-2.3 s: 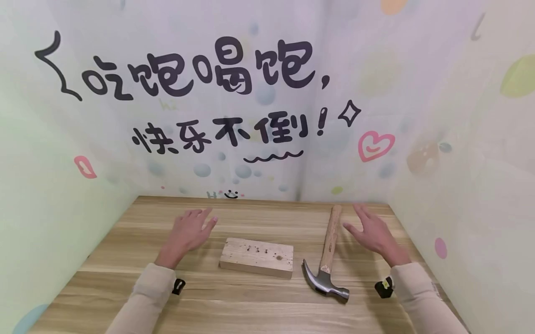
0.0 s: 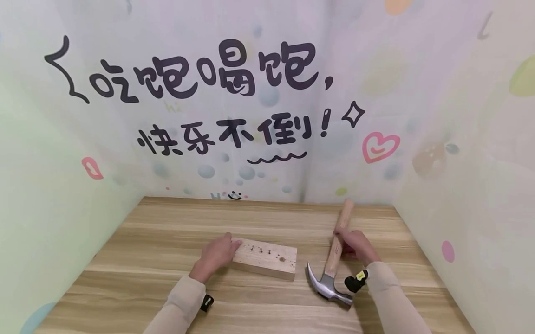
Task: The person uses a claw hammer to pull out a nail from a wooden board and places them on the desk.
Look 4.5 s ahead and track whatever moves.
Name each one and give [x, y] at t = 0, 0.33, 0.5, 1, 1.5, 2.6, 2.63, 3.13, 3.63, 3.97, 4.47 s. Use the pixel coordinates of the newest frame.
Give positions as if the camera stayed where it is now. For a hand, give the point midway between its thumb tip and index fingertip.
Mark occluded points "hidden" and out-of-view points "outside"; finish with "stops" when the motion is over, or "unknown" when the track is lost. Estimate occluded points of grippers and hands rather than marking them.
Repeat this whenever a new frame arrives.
claw hammer with wooden handle: [335, 252] [340, 250] [342, 246] [344, 241] [340, 241] [297, 231] [297, 231] [286, 227] [282, 229] [283, 229] [274, 227]
wooden board: [261, 258] [262, 257] [263, 258] [267, 258] [272, 261] [277, 266] [277, 266] [279, 264] stops
left hand: [234, 238] [237, 235] [239, 234] [244, 230] [253, 229] [268, 228] [268, 228] [271, 229] [272, 228] [272, 228] [271, 235]
right hand: [335, 236] [338, 232] [338, 226] [340, 222] [331, 228] [282, 225] [280, 224] [266, 220] [264, 223] [264, 224] [255, 225]

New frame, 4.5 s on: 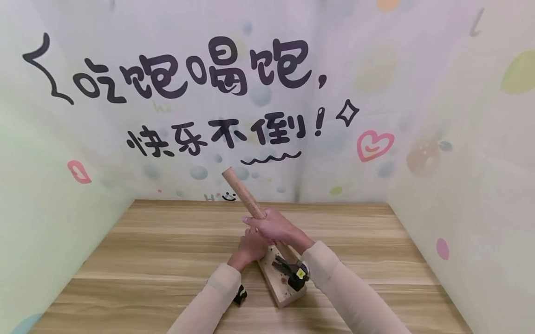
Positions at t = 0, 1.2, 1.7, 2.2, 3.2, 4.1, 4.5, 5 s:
claw hammer with wooden handle: [268, 229] [269, 229] [270, 229] [270, 229] [270, 229] [280, 229] [294, 231] [306, 233]
right hand: [249, 227] [251, 225] [251, 226] [252, 225] [252, 225] [265, 226] [278, 227] [292, 227]

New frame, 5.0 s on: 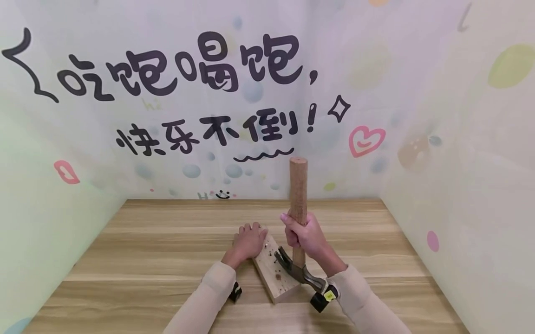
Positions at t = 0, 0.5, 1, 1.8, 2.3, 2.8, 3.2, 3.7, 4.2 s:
claw hammer with wooden handle: [298, 229] [300, 223] [301, 218] [296, 217] [294, 219] [292, 225] [292, 226] stops
small metal nail: hidden hidden hidden hidden hidden [262, 246] [239, 243] [223, 249] hidden
left hand: [262, 227] [262, 227] [255, 224] [275, 256] [272, 256] [261, 250] [239, 249] [223, 252] [214, 257]
right hand: [285, 224] [288, 218] [288, 213] [283, 210] [279, 211] [279, 218] [280, 221] stops

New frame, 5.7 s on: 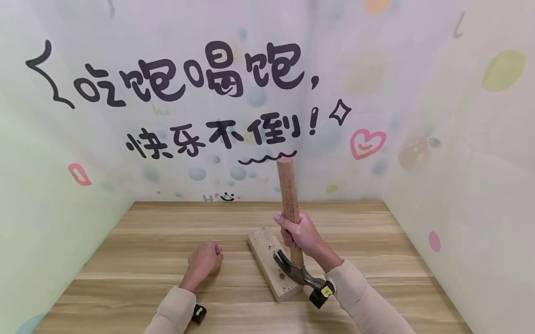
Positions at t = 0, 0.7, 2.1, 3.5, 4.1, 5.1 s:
claw hammer with wooden handle: [293, 228] [292, 229] [293, 227] [281, 224] [269, 220] [268, 218]
left hand: [218, 256] [219, 256] [234, 246] [259, 229] stops
right hand: [279, 225] [279, 225] [278, 225] [262, 218] [252, 214] [251, 210]

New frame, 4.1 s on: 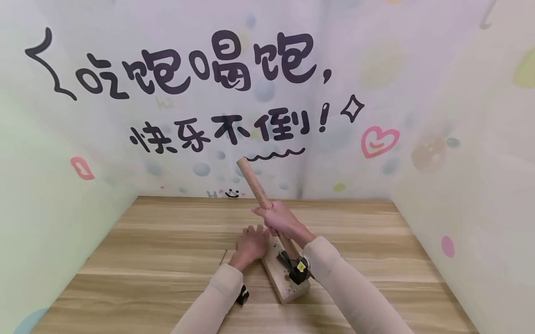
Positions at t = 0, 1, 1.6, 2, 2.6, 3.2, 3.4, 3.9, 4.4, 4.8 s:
claw hammer with wooden handle: [276, 221] [275, 219] [278, 218] [293, 222] [303, 231] [305, 231] [306, 232] [308, 227] [313, 221] [313, 222]
left hand: [264, 231] [263, 231] [264, 232] [265, 231] [265, 230] [265, 228] [264, 229] [263, 232] [273, 242] [281, 251]
right hand: [257, 214] [257, 210] [260, 210] [277, 217] [287, 225] [289, 224] [291, 224] [296, 220] [301, 213] [300, 213]

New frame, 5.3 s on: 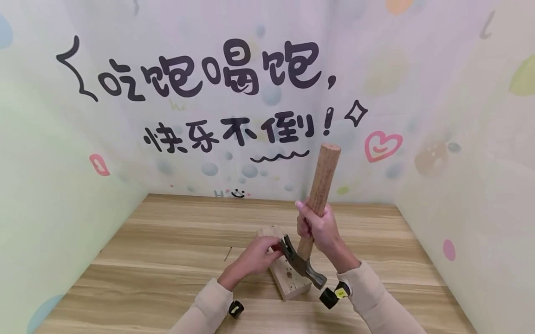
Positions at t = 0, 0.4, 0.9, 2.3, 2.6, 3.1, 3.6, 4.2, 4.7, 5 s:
claw hammer with wooden handle: [313, 219] [309, 222] [305, 224] [304, 227] [304, 227] [304, 227] stops
small metal nail: hidden hidden [276, 245] [226, 249] stops
left hand: [283, 253] [280, 252] [273, 248] [223, 248] [223, 249] [224, 249] [222, 250] [238, 239] [260, 228] [265, 228]
right hand: [301, 211] [298, 214] [293, 216] [290, 221] [291, 221] [291, 221] [291, 220] [289, 221] stops

